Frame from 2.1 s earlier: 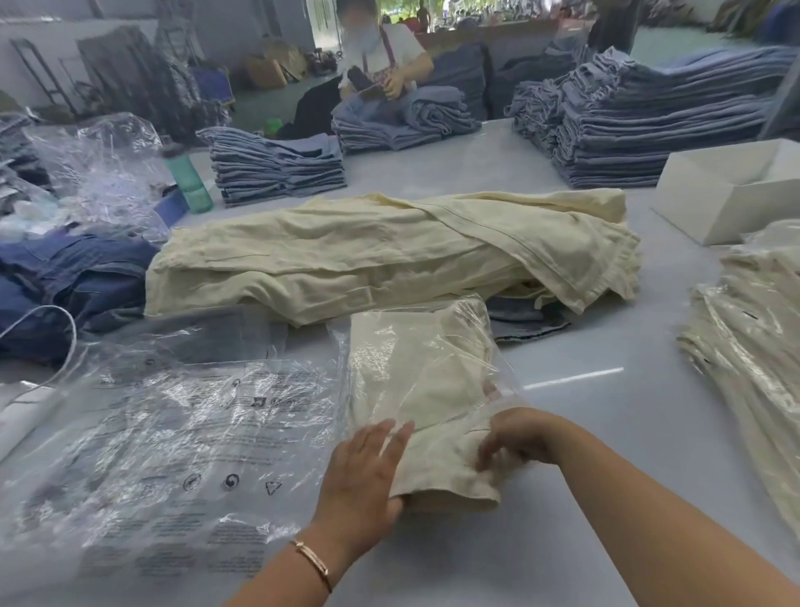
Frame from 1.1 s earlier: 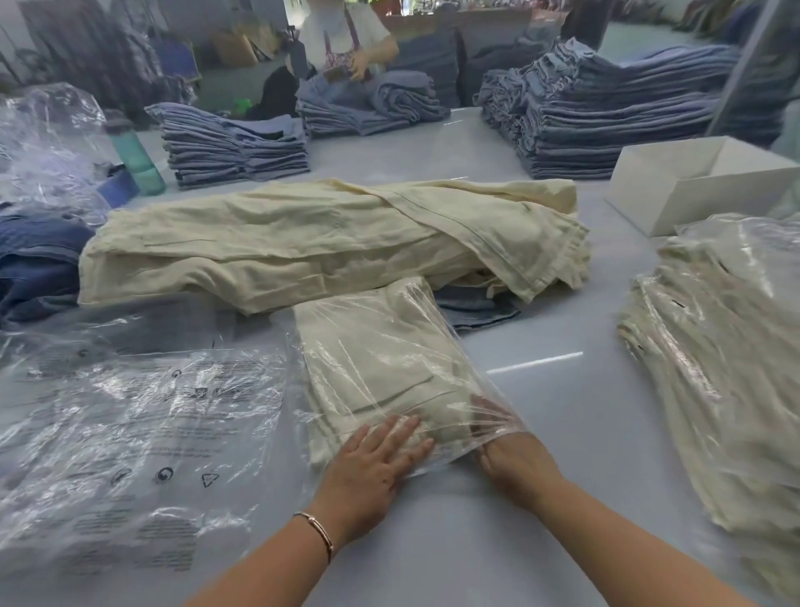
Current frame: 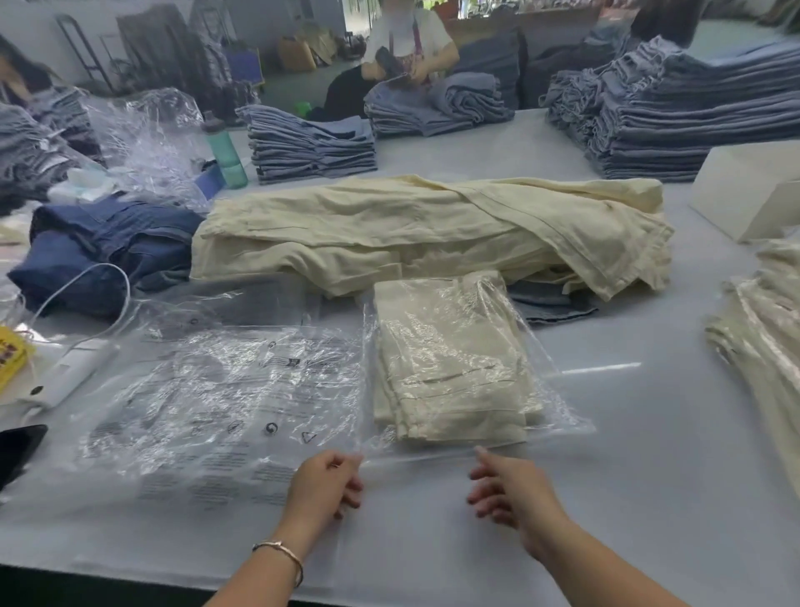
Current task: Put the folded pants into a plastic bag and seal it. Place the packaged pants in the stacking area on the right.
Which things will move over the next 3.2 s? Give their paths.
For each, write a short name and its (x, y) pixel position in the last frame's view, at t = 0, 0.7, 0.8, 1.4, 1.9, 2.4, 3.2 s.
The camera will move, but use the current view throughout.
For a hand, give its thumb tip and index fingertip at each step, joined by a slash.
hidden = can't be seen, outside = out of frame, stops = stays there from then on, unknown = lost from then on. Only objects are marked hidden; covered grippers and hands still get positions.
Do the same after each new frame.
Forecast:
folded cream pants: (450, 359) (450, 359) (450, 359) (450, 359) (442, 367) outside outside
clear plastic bag: (455, 368) (443, 373) (441, 371) (437, 373) (440, 371) outside outside
left hand: (355, 456)/(354, 471) (346, 465)/(339, 476) (342, 461)/(336, 472) (317, 448)/(317, 461) (408, 387)/(389, 396) (796, 240)/outside outside
right hand: (475, 448)/(471, 480) (356, 467)/(358, 472) (382, 460)/(382, 467) (568, 449)/(567, 458) (488, 401)/(509, 402) outside outside

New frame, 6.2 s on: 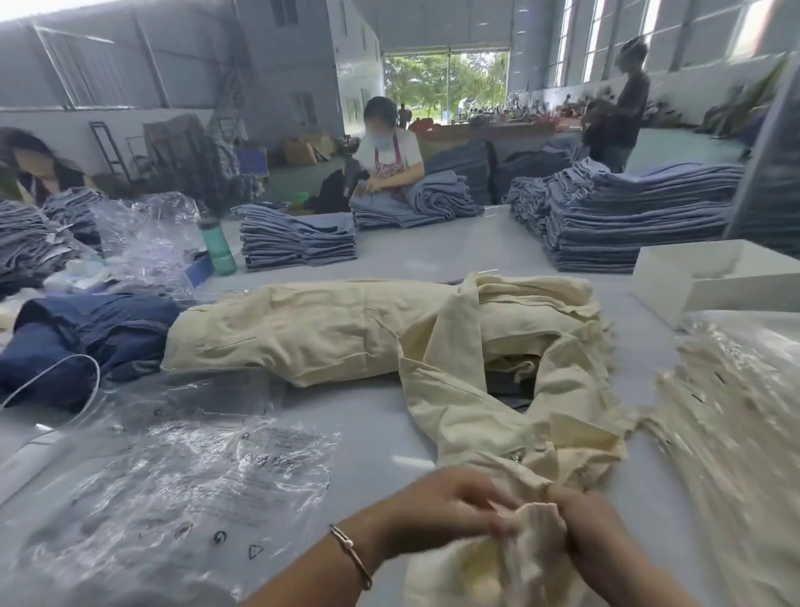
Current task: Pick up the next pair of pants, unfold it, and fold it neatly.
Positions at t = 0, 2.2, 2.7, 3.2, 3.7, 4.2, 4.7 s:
cream wide-leg pants: hidden hidden hidden (413, 450) (395, 494) (393, 486) (390, 446)

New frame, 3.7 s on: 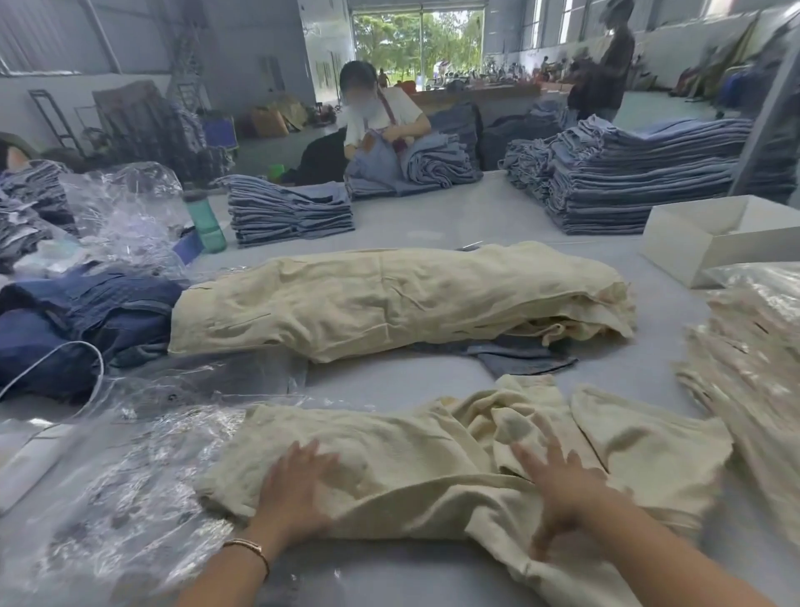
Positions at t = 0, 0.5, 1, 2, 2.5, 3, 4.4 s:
cream wide-leg pants: (462, 463) (480, 454) (453, 416) (497, 429) (480, 351) (435, 429) (459, 451)
left hand: (334, 507)/(336, 445) (374, 466)/(379, 454) (353, 466)/(328, 396) (317, 488)/(324, 434) (298, 356)/(301, 332) (258, 419)/(263, 387) (446, 510)/(450, 483)
right hand: (538, 556)/(515, 440) (576, 409)/(572, 412) (512, 443)/(538, 365) (647, 445)/(636, 425) (618, 319)/(608, 313) (515, 394)/(508, 358) (647, 498)/(613, 443)

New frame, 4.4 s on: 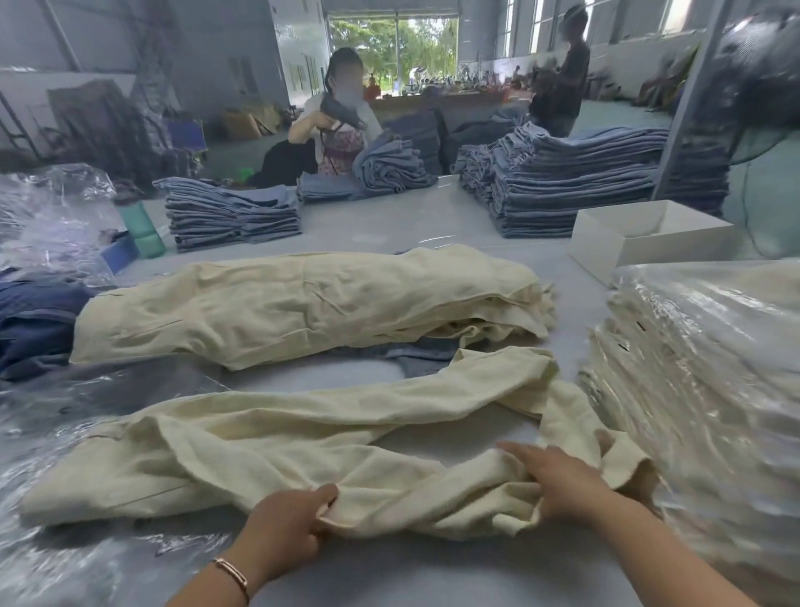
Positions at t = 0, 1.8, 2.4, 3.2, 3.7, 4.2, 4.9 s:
cream wide-leg pants: (344, 457) (359, 464) (341, 455) (354, 429) (346, 429) (350, 447) (367, 462)
left hand: (324, 518)/(335, 490) (422, 526)/(394, 485) (438, 475)/(404, 471) (398, 428)/(402, 416) (386, 442)/(386, 441) (408, 542)/(406, 512) (388, 498)/(388, 484)
right hand: (522, 497)/(498, 443) (629, 476)/(637, 396) (549, 516)/(577, 510) (564, 443)/(568, 434) (600, 460)/(589, 450) (595, 396)/(582, 394) (499, 482)/(514, 439)

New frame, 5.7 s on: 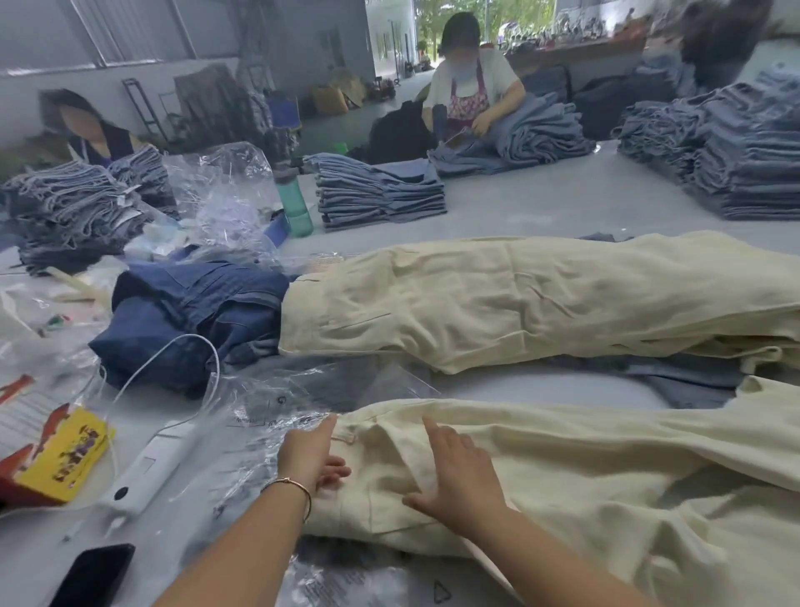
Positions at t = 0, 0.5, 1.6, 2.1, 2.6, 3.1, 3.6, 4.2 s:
cream wide-leg pants: (612, 488) (617, 502) (535, 501) (526, 501) (535, 500) (467, 490) (466, 489) (523, 471)
left hand: (335, 414)/(326, 442) (332, 416)/(316, 416) (299, 456)/(283, 447) (325, 439)/(310, 432) (306, 393)/(307, 389) (242, 377)/(238, 380) (335, 449)/(337, 417) (585, 461)/(585, 451)
right hand: (406, 491)/(429, 413) (415, 504)/(370, 463) outside/(335, 583) (340, 541)/(334, 536) (351, 466)/(356, 480) (325, 556)/(314, 573) (335, 554)/(352, 541) (694, 458)/(684, 426)

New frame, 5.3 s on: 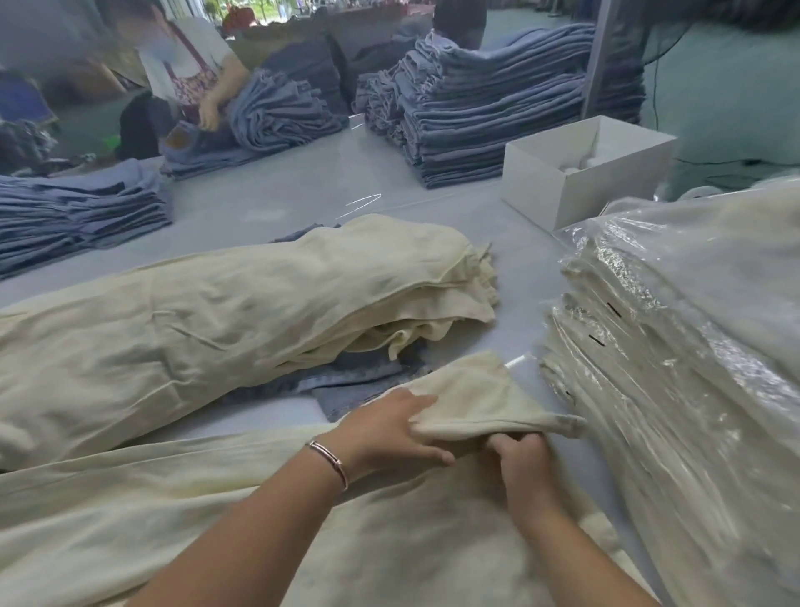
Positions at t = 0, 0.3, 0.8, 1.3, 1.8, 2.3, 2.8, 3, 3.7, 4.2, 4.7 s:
cream wide-leg pants: (294, 513) (284, 514) (289, 482) (265, 513) (237, 531) (219, 539) (211, 558) (207, 564) (143, 599) outside outside
left hand: (449, 450)/(438, 392) (387, 440)/(382, 433) (351, 340)/(334, 333) (349, 465)/(337, 453) (314, 435)/(288, 400) (192, 436)/(179, 411) (227, 580)/(226, 560) (220, 595)/(224, 596) outside/(122, 590) outside outside
right hand: (484, 440)/(479, 419) (491, 425)/(529, 388) (547, 309)/(554, 323) (427, 453)/(421, 425) (417, 473)/(422, 445) (437, 424)/(431, 432) (385, 534)/(350, 504) (372, 502)/(348, 495) outside/(199, 595) outside (259, 593)/(269, 605)

